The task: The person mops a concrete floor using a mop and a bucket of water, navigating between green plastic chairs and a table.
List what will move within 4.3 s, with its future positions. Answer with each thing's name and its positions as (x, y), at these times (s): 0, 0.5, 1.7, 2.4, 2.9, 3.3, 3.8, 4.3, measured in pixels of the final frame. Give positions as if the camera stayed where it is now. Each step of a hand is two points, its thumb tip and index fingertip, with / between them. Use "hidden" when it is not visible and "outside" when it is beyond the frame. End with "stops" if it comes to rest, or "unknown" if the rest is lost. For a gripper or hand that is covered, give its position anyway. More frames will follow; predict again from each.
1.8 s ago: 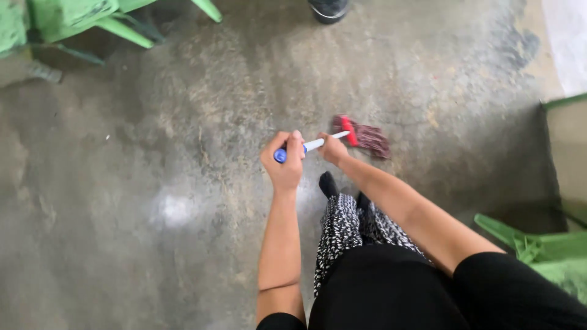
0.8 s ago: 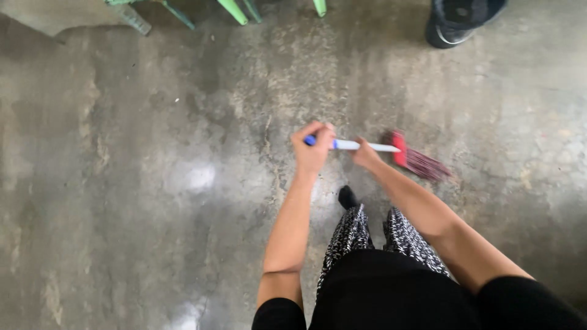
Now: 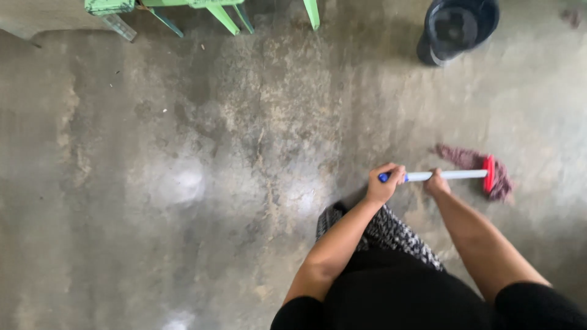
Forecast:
mop with white and blue handle and red head: (440, 175) (344, 119) (343, 11) (325, 84) (308, 113) (301, 124) (322, 115) (321, 98)
black plastic bucket: (457, 28) (457, 28) (457, 28) (522, 17) (441, 81) (420, 103) (380, 161) (380, 161)
left hand: (402, 168)/(402, 175) (325, 115)/(327, 126) outside/(360, 7) (334, 69)/(341, 83) (304, 98)/(307, 103) (291, 106)/(304, 113) (266, 92)/(274, 96) (326, 86)/(330, 91)
right hand: (420, 168)/(425, 161) (341, 123)/(340, 115) (471, 98)/(445, 101) (539, 20)/(519, 31) (424, 74)/(428, 78) (402, 97)/(405, 99) (352, 82)/(338, 71) (346, 93)/(338, 91)

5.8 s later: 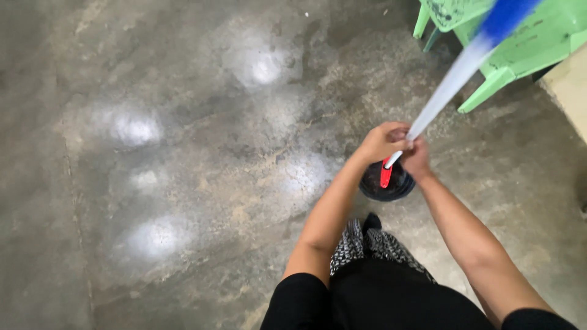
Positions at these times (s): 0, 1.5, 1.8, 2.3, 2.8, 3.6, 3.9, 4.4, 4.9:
mop with white and blue handle and red head: (418, 128) (361, 112) (354, 114) (332, 140) (364, 125) (385, 90) (369, 98) (373, 104) (330, 95)
left hand: (410, 147)/(405, 132) (378, 115)/(371, 129) (374, 117)/(366, 133) (370, 149)/(343, 164) (393, 135)/(365, 154) (414, 83)/(391, 106) (403, 86)/(389, 107) (392, 117)/(390, 115) (303, 49)/outside
right hand: (410, 134)/(404, 128) (361, 131)/(347, 150) (367, 131)/(347, 156) (368, 133)/(359, 144) (383, 135)/(367, 134) (399, 123)/(387, 119) (404, 136)/(392, 134) (389, 110)/(381, 85) (341, 108)/(342, 104)

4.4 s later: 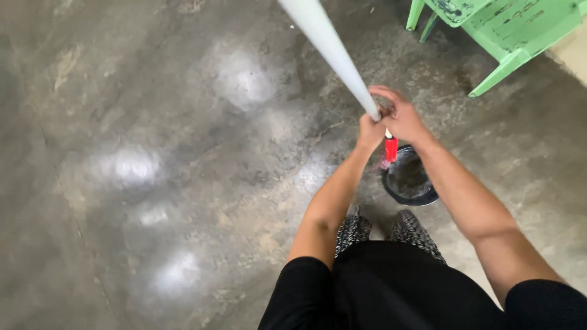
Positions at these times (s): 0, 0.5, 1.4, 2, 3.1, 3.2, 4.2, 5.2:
mop with white and blue handle and red head: (369, 105) (322, 107) (402, 106) (303, 12) outside outside outside outside
left hand: (390, 116)/(388, 115) (284, 91)/(274, 28) (398, 90)/(395, 92) outside outside outside outside outside
right hand: (387, 117)/(374, 92) (335, 119)/(336, 114) (392, 110)/(394, 102) (296, 22)/(299, 17) (321, 12)/(321, 14) (310, 2)/(313, 2) outside outside

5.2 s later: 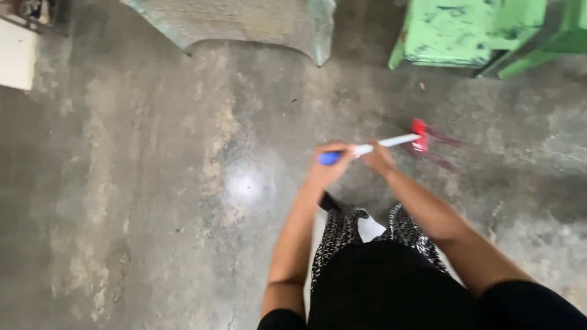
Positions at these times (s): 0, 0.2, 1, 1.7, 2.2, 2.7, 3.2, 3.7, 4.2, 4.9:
mop with white and blue handle and red head: (376, 146) (304, 136) (346, 125) (285, 113) (293, 107) (273, 101) (222, 89) (258, 81) (172, 85) (264, 93)
left hand: (353, 151)/(352, 148) (290, 142)/(290, 145) (312, 131)/(314, 128) (249, 114)/(249, 111) (249, 110)/(250, 107) (227, 95)/(228, 96) (176, 77)/(179, 80) (213, 75)/(217, 77) (125, 79)/(128, 84) (226, 85)/(228, 85)
right hand: (362, 148)/(365, 141) (307, 138)/(305, 133) (340, 130)/(344, 120) (286, 123)/(284, 114) (292, 113)/(295, 101) (282, 110)/(284, 106) (229, 102)/(231, 98) (262, 91)/(270, 81) (180, 97)/(186, 94) (267, 96)/(272, 89)

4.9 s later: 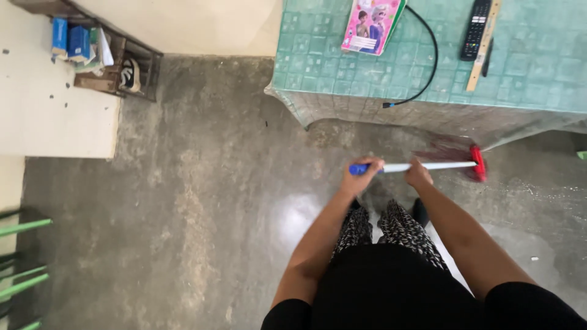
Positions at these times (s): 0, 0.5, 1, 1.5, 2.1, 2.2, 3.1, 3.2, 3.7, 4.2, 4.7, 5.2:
mop with white and blue handle and red head: (413, 167) (339, 164) (486, 194) (371, 172) (427, 178) (410, 177) (383, 171) (399, 178) (313, 159) (327, 159) (242, 151) (268, 139)
left hand: (379, 164)/(381, 163) (307, 162)/(308, 161) (464, 195)/(465, 190) (362, 182)/(358, 177) (398, 179)/(399, 184) (379, 177)/(380, 179) (356, 169)/(357, 168) (372, 174)/(372, 179) (288, 151)/(292, 155) (295, 143)/(298, 147) (192, 144)/(196, 152) (225, 150)/(231, 156)
right hand: (401, 164)/(405, 154) (336, 167)/(339, 162) (460, 196)/(472, 178) (361, 172)/(357, 165) (414, 175)/(414, 169) (398, 175)/(394, 169) (381, 175)/(380, 169) (391, 177)/(390, 170) (314, 161)/(309, 155) (331, 163)/(329, 157) (251, 155)/(248, 151) (274, 143)/(271, 141)

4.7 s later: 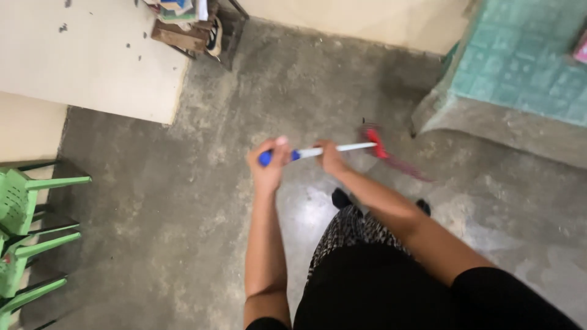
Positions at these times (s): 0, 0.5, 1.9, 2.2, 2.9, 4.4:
mop with white and blue handle and red head: (321, 150) (349, 140) (266, 92) (321, 92) (245, 84) (331, 100)
left hand: (284, 141)/(285, 151) (307, 148)/(311, 157) (223, 92)/(229, 102) (283, 95)/(284, 94) (203, 79)/(208, 88) (293, 86)/(295, 89)
right hand: (318, 151)/(315, 146) (346, 143)/(343, 140) (273, 101)/(268, 99) (324, 92)/(321, 91) (253, 91)/(252, 89) (329, 106)/(333, 100)

